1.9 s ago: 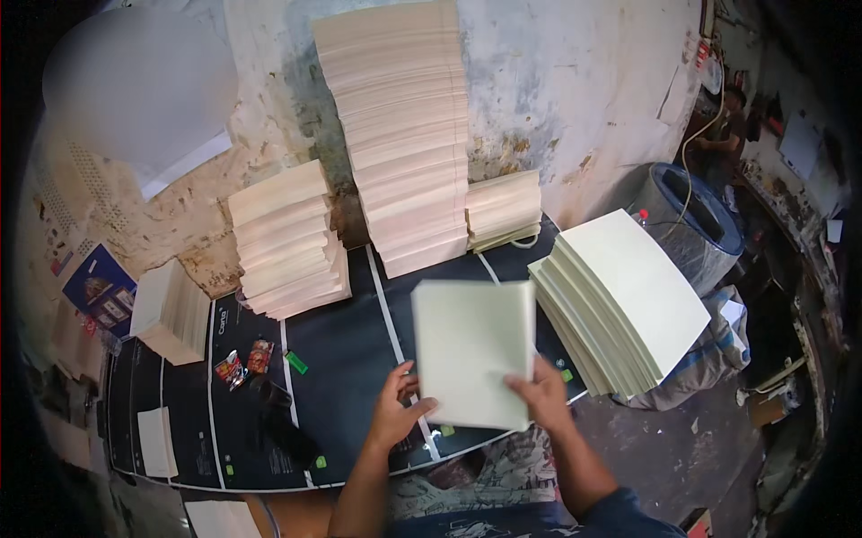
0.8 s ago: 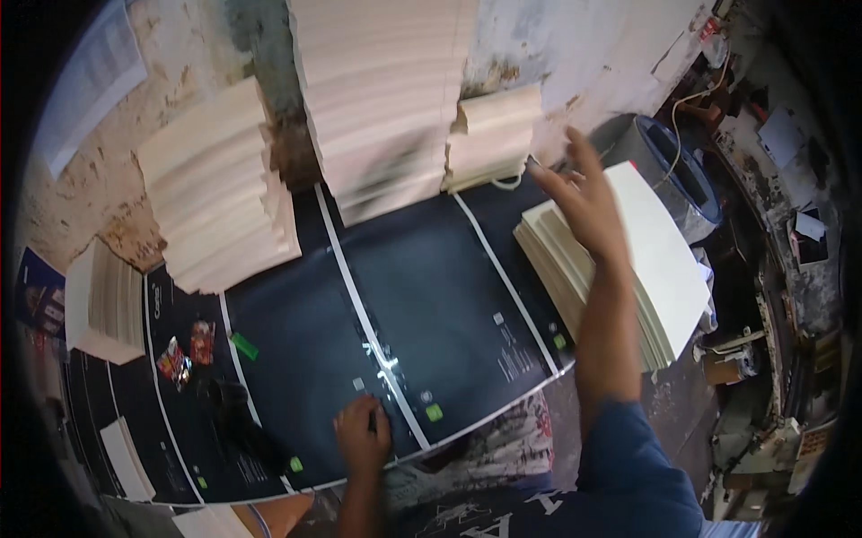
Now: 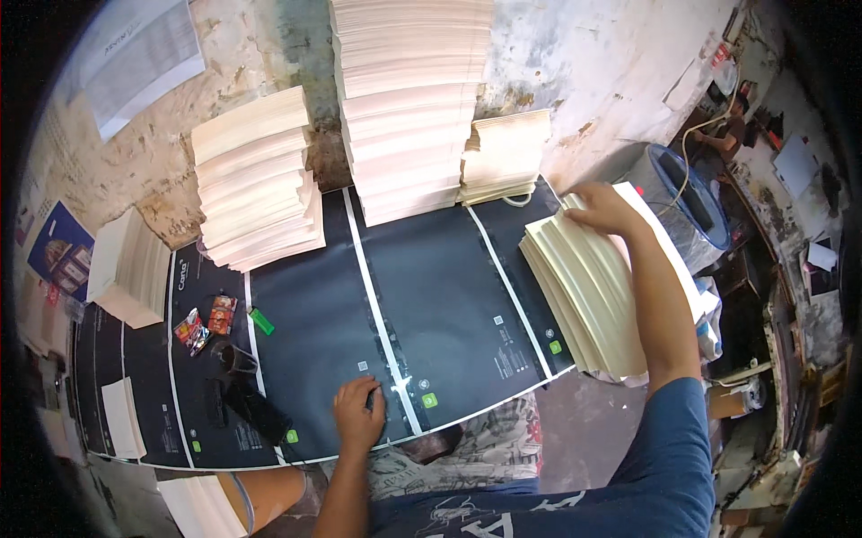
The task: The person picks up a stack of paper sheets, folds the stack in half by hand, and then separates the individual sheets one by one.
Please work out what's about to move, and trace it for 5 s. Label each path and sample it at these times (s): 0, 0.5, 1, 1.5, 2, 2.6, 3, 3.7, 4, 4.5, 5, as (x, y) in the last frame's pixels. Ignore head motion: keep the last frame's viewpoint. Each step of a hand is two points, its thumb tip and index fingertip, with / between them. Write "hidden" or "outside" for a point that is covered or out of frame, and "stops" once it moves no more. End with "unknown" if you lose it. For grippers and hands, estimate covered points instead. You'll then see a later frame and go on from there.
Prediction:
stack of large cream paper sheets: (649, 256) (654, 257) (530, 307) (420, 402) (384, 344) (405, 347) (405, 356) (403, 339) (404, 329) (403, 341) (395, 337)
left hand: (379, 393)/(377, 386) (378, 391)/(376, 385) (380, 388)/(353, 363) (339, 436)/(327, 433) (317, 386)/(299, 363) (333, 372)/(322, 353) (337, 374)/(313, 357) (319, 368)/(314, 359) (393, 412)/(375, 397) (419, 416)/(394, 393) (428, 385)/(384, 390)
right hand: (571, 214)/(573, 195) (585, 200)/(588, 182) (459, 418)/(452, 403) (519, 323)/(507, 291) (454, 313)/(458, 288) (474, 325)/(477, 299) (481, 327)/(496, 292) (499, 314)/(500, 302) (454, 393)/(461, 374) (424, 416)/(439, 388) (432, 410)/(447, 383)

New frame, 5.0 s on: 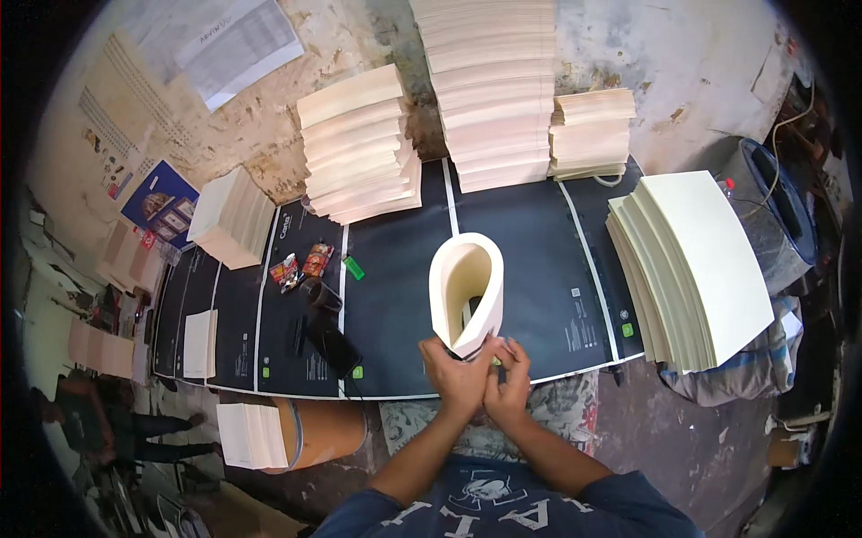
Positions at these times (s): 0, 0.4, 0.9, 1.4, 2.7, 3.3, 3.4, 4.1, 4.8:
stack of large cream paper sheets: (466, 285) (460, 288) (465, 294) (479, 303) (465, 349) (467, 327) (470, 326) (479, 317) (484, 313)
left hand: (492, 340)/(450, 339) (485, 335)/(443, 337) (478, 341)/(452, 339) (475, 346)/(457, 331) (455, 360)/(453, 351) (461, 317)/(466, 304) (461, 316)/(469, 298) (491, 328)/(473, 296) (486, 329)/(469, 298)
right hand: (492, 368)/(511, 343) (484, 209)/(461, 254) (493, 205)/(471, 249) (522, 224)/(488, 252) (463, 340)/(471, 306) (473, 330)/(483, 301) (475, 331)/(486, 303) (512, 301)/(523, 290) (502, 296)/(505, 288)

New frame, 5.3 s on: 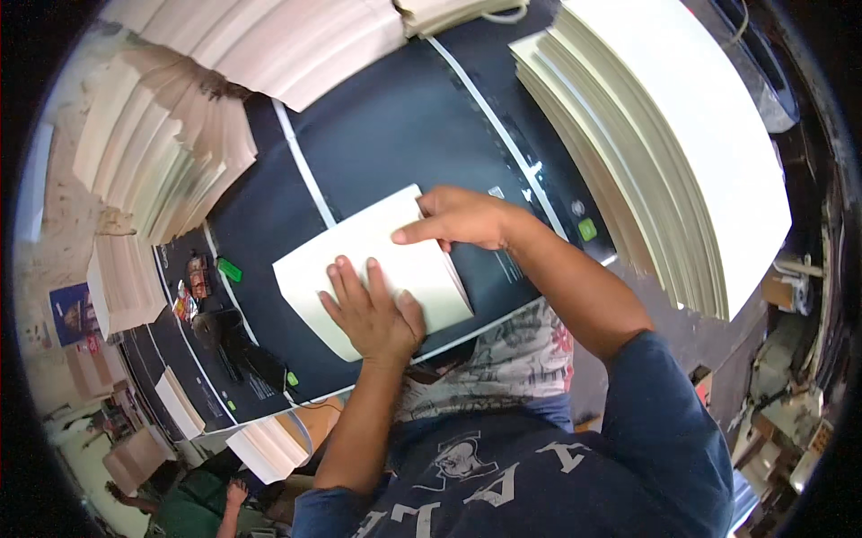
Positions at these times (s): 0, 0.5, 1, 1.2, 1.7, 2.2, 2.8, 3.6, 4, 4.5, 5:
stack of large cream paper sheets: (373, 273) (373, 265) (376, 260) (370, 245) (368, 250) (353, 249) (364, 253) (364, 250) (358, 251) (361, 236) (361, 232)
left hand: (401, 290)/(367, 257) (399, 264)/(364, 227) (403, 272)/(377, 236) (395, 275)/(370, 235) (404, 281)/(367, 239) (402, 280)/(377, 248) (390, 276)/(368, 243) (397, 272)/(379, 238) (409, 278)/(384, 246) (402, 265)/(380, 228) (381, 289)/(365, 253)
right hand: (393, 234)/(408, 239) (393, 211)/(388, 165) (374, 374)/(358, 311) (361, 349)/(351, 280) (348, 327)/(339, 258) (381, 257)/(394, 203) (382, 208)/(390, 217) (389, 214)/(409, 189) (399, 233)/(399, 202) (366, 346)/(346, 283) (368, 329)/(351, 283)

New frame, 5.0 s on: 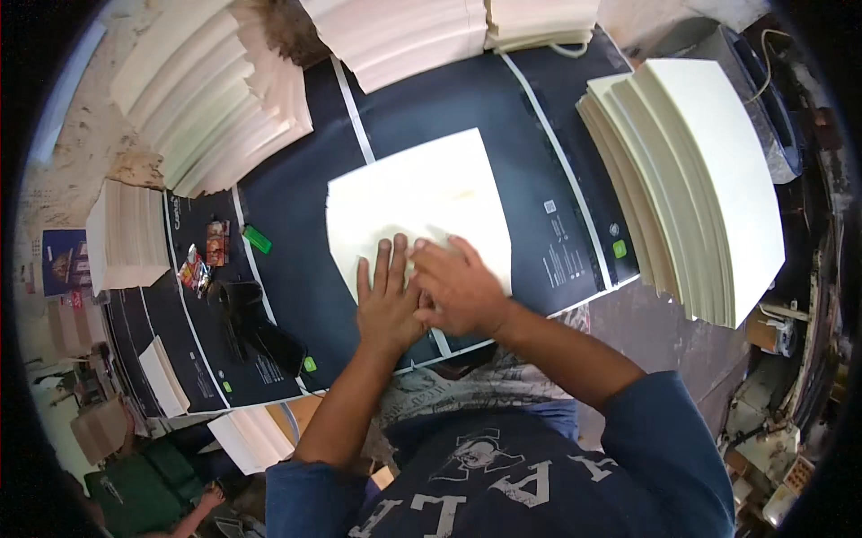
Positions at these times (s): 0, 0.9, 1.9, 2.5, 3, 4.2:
stack of large cream paper sheets: (418, 226) (457, 283) (425, 312) (430, 318) (418, 303) (428, 330)
left hand: (423, 285)/(416, 247) (431, 269)/(397, 236) (431, 352)/(377, 309) (418, 381)/(414, 362) (392, 329)/(387, 312) (396, 380)/(400, 344)
right hand: (413, 322)/(404, 274) (481, 359)/(476, 350) (491, 327)/(472, 288) (483, 329)/(470, 298) outside (508, 300)/(506, 305)

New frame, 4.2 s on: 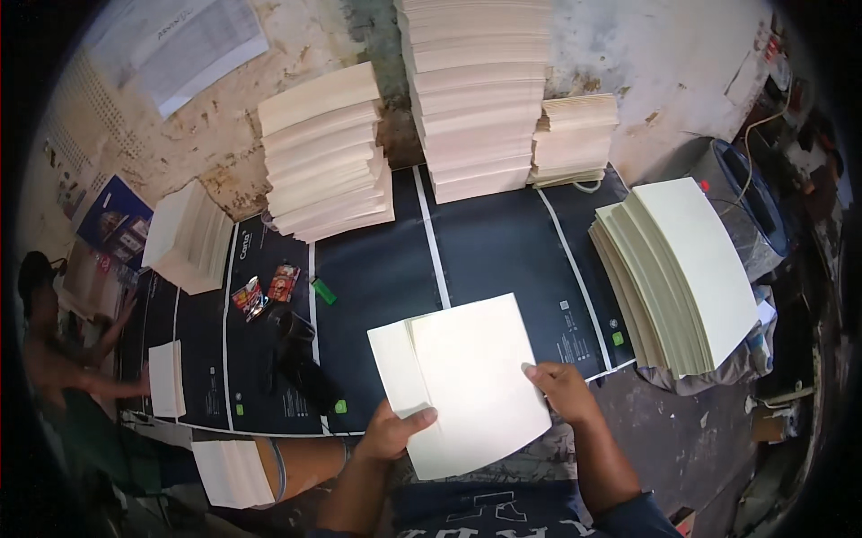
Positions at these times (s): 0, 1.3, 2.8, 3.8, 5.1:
stack of large cream paper sheets: (462, 383) (478, 383) (508, 377) (483, 375) (451, 382)
left hand: (433, 411)/(439, 388) (449, 407)/(452, 377) (473, 401)/(476, 369) (446, 401)/(449, 370) (404, 406)/(411, 372)
right hand: (527, 368)/(523, 378) (533, 365)/(524, 375) (572, 358)/(575, 345) (554, 356)/(564, 341) (649, 326)/(648, 328)

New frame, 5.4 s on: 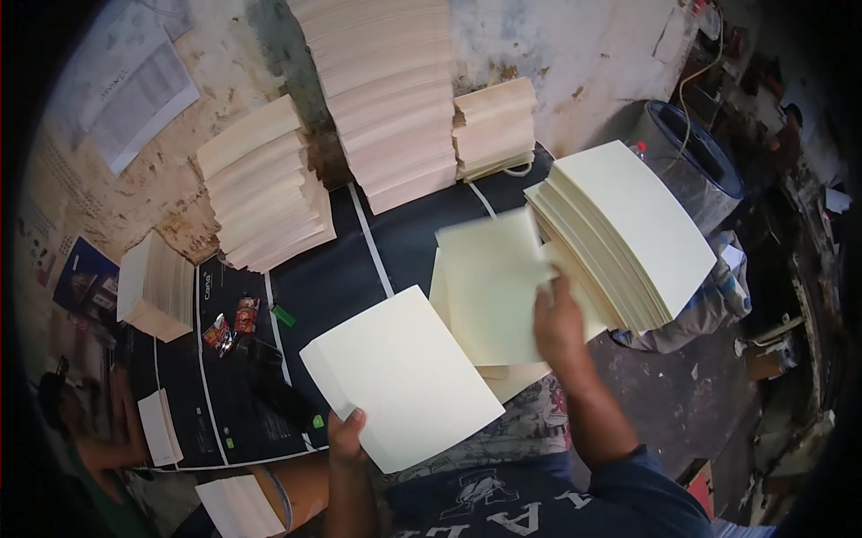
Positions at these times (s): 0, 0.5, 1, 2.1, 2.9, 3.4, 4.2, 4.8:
stack of large cream paper sheets: (401, 378) (419, 376) (395, 389) (400, 369) (412, 381) (404, 382) (404, 371) (401, 371)
left hand: (363, 409)/(366, 378) (386, 405)/(387, 381) (368, 412)/(367, 386) (368, 406)/(368, 373) (368, 419)/(371, 388) (373, 416)/(371, 380) (375, 406)/(374, 375) (371, 410)/(369, 376)
right hand: (545, 297)/(552, 275) (498, 322)/(502, 308) (537, 301)/(549, 296) (484, 414)/(467, 382) outside (484, 349)/(495, 343) (498, 331)/(512, 311) (491, 328)/(498, 317)

